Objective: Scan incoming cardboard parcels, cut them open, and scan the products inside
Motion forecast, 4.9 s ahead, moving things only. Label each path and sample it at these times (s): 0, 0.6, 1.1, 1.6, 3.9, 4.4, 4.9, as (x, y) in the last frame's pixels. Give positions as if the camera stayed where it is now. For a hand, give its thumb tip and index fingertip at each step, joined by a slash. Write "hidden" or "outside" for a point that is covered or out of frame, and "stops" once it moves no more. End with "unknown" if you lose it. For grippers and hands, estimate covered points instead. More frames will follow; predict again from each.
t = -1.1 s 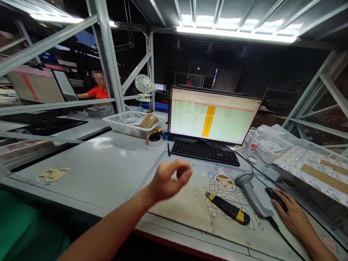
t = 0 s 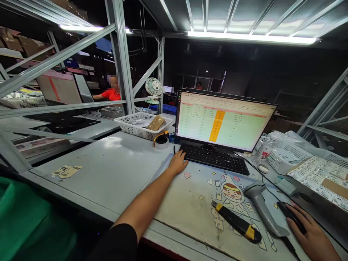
left hand: (187, 161)/(185, 153) (186, 161)/(185, 153) (186, 161)/(184, 153) (186, 159)/(184, 152) outside (224, 169)/(207, 193) (192, 158)/(192, 154)

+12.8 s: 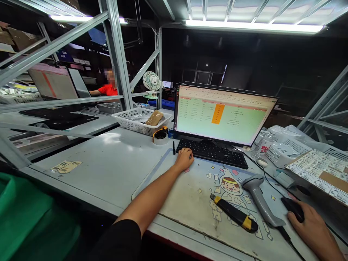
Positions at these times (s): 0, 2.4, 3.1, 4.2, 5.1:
left hand: (191, 157)/(192, 158) (239, 222)/(217, 237) (190, 154)/(192, 156) (192, 157)/(191, 150) (193, 159)/(190, 149)

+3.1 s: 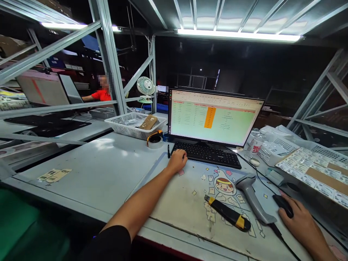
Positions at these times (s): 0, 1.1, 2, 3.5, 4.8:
left hand: (184, 157)/(186, 159) (186, 160)/(185, 153) stops

